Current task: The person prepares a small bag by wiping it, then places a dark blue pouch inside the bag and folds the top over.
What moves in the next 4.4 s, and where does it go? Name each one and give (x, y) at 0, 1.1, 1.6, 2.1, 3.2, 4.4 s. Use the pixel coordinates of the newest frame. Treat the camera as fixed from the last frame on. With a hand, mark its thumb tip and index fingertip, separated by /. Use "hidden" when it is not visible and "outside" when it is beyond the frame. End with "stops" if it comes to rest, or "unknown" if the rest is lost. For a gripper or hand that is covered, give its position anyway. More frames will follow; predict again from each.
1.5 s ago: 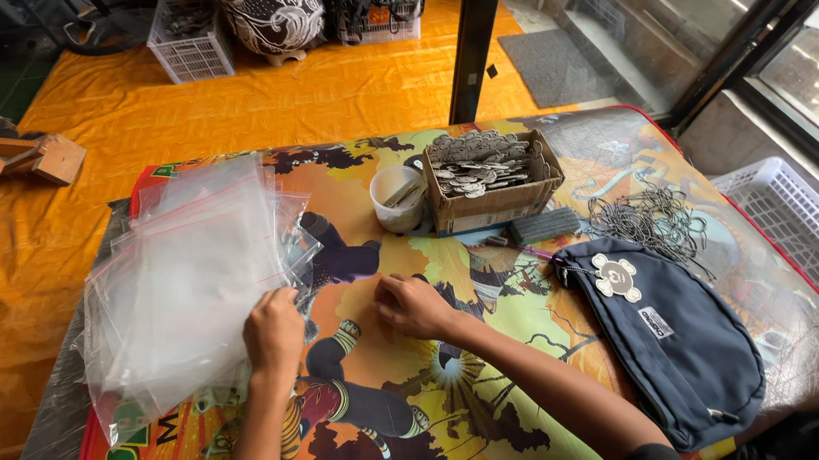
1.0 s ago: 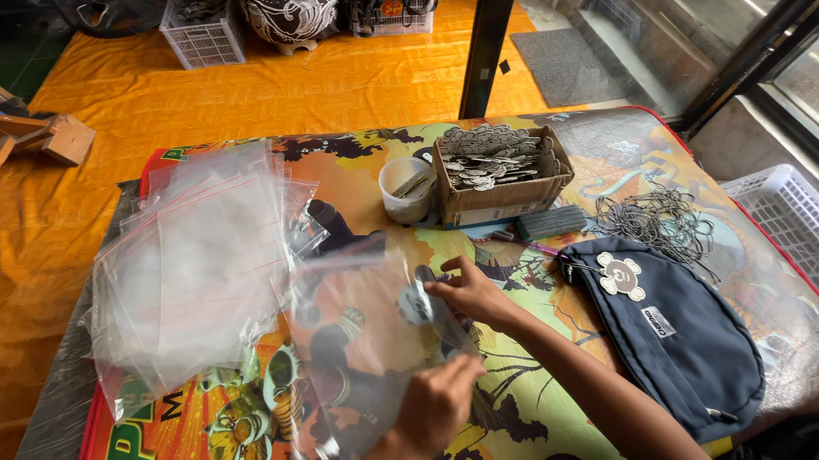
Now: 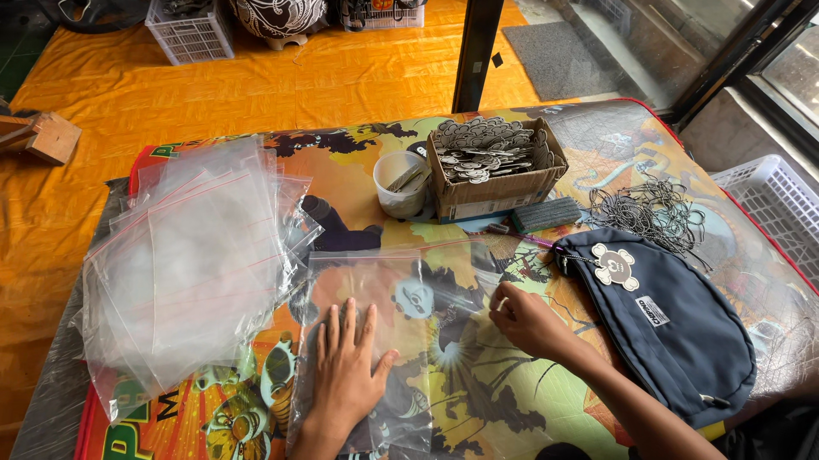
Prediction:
wide clear plastic bag with red strip: (416, 335) (473, 349) (464, 354) (475, 353) (483, 339) (483, 339)
narrow clear plastic bag with red strip: (363, 351) (223, 272) (269, 256) stops
purple toothbrush: (529, 238) (529, 238) (529, 238) hidden hidden (473, 270)
left hand: (394, 351)/(371, 304) (214, 245)/(213, 229) (381, 312)/(394, 275) (431, 354)/(434, 324) (412, 337)/(429, 304) (430, 368)/(425, 306)
right hand: (494, 313)/(496, 314) (538, 334)/(544, 340) (517, 323)/(538, 317) (549, 248)/(540, 238) outside (484, 273)/(475, 268)

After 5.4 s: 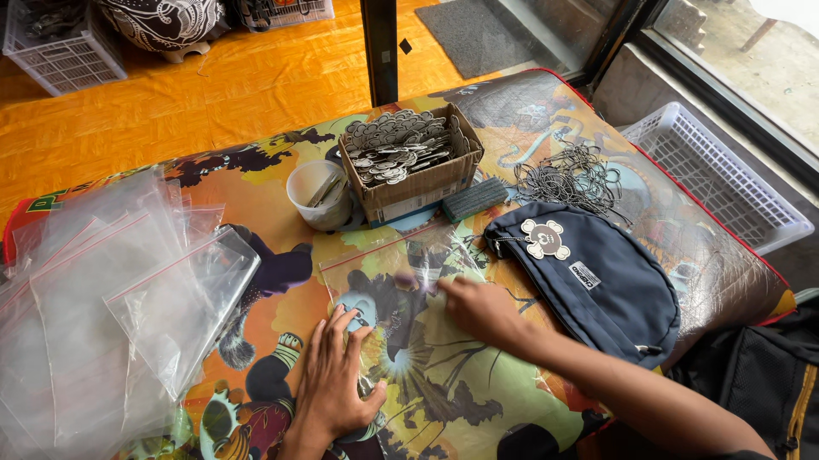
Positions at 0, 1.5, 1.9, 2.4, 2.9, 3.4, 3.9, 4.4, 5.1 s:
purple toothbrush: (433, 286) (443, 369) (465, 344) (471, 395) (488, 405) (553, 396) (540, 447) (491, 416) (440, 439)
right hand: (453, 292)/(435, 285) (474, 383)/(454, 368) (495, 370)/(483, 346) (497, 415)/(482, 396) (515, 428)/(502, 413) (572, 427)/(564, 409) outside/(549, 459) (518, 445)/(507, 425) (453, 445)/(436, 433)

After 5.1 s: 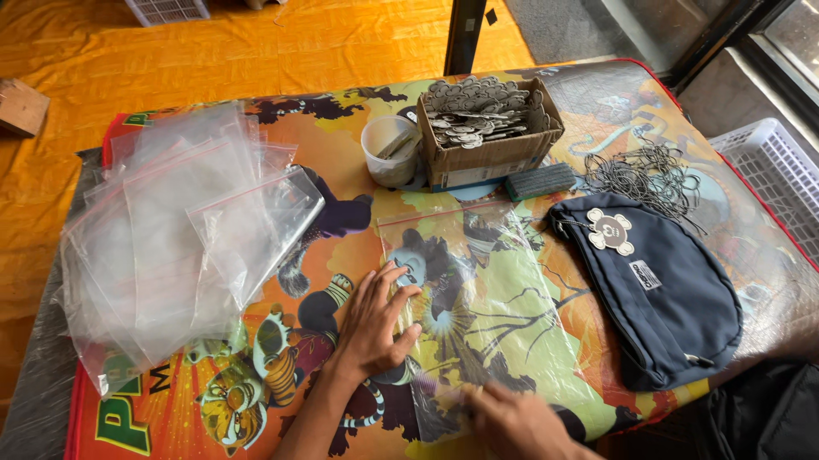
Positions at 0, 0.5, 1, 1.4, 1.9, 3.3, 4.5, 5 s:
purple toothbrush: (468, 399) (435, 306) (443, 286) (486, 254) (479, 303) (595, 371) (554, 299) (554, 298)
left hand: (417, 329)/(418, 296) (417, 353)/(416, 282) (427, 327)/(407, 275) (427, 330)/(419, 281) (424, 330)/(419, 284) (447, 382)/(454, 350) (392, 267)/(365, 244) (429, 322)/(418, 277)
right hand: (477, 409)/(463, 394) (447, 307)/(441, 313) (470, 293)/(467, 299) (505, 265)/(493, 262) (501, 318)/(495, 317) (608, 400)/(613, 392) (545, 323)/(566, 341) (565, 322)/(569, 321)

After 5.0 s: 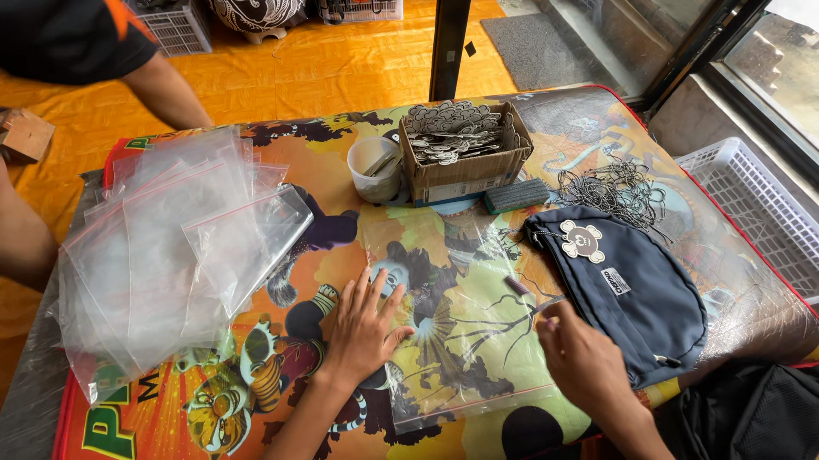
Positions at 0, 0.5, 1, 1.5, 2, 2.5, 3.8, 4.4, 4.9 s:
purple toothbrush: (530, 302) (438, 348) (451, 399) (381, 245) (414, 297) (405, 294) (503, 244) (491, 303) (486, 346)
left hand: (413, 328)/(402, 285) (383, 336)/(387, 302) (381, 337)/(385, 302) (403, 374)/(382, 291) (400, 355)/(374, 287) (400, 354)/(383, 297) stops
right hand: (540, 324)/(545, 324) (461, 358)/(450, 350) (460, 407)/(475, 414) (402, 252)/(402, 254) (436, 302)/(429, 307) (425, 301)/(417, 299) (518, 264)/(515, 256) (509, 325)/(501, 316) (509, 381)/(501, 355)

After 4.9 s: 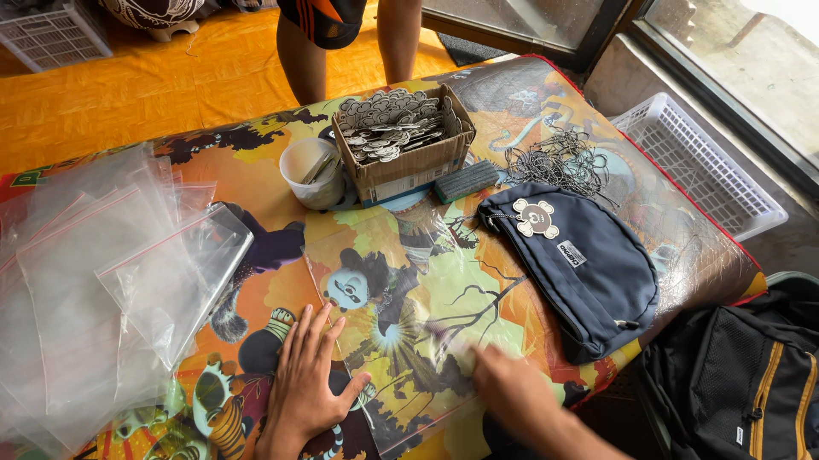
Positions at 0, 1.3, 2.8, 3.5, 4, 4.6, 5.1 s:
purple toothbrush: (458, 341) (515, 399) (392, 369) (355, 298) (385, 279) (431, 272) (462, 296)
left hand: (369, 373)/(345, 318) (369, 372)/(346, 318) (353, 393)/(336, 317) (365, 364)/(325, 306) (367, 368)/(344, 313) stops
right hand: (485, 372)/(473, 347) (541, 429)/(530, 409) (422, 376)/(403, 366) (376, 294)/(373, 303) (408, 283)/(398, 283) (449, 285)/(442, 277) (481, 313)/(473, 302)

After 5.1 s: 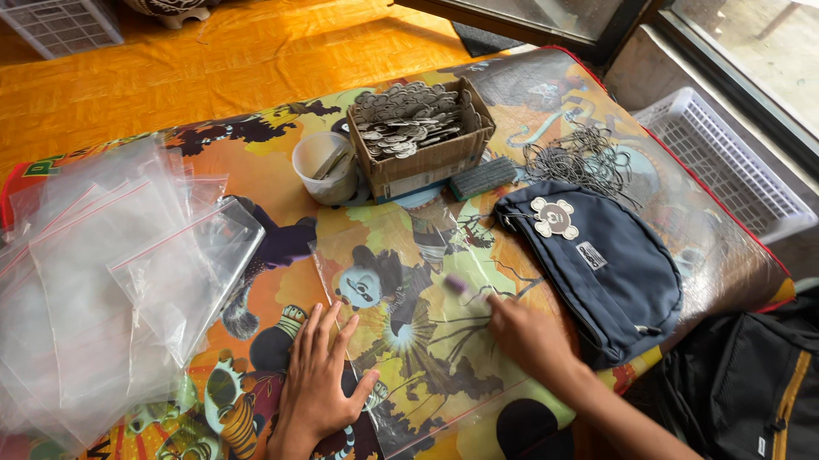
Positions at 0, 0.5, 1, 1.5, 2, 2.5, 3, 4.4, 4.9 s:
purple toothbrush: (476, 295) (506, 308) (524, 339) (507, 401) (500, 382) (493, 362) (453, 370) (403, 353) (420, 448)
left hand: (376, 371)/(356, 315) (374, 371)/(358, 316) (376, 369)/(358, 315) (377, 368)/(358, 314) (376, 373)/(358, 319) (376, 371)/(358, 316) (376, 373)/(354, 319) (356, 374)/(359, 321) (360, 364)/(359, 321)
right hand: (496, 313)/(487, 301) (523, 331)/(517, 320) (543, 371)/(539, 356) (538, 418)/(523, 410) (569, 394)/(570, 379) (516, 384)/(508, 370) (482, 389)/(468, 372) (428, 361)/(421, 357) (449, 440)/(447, 443)

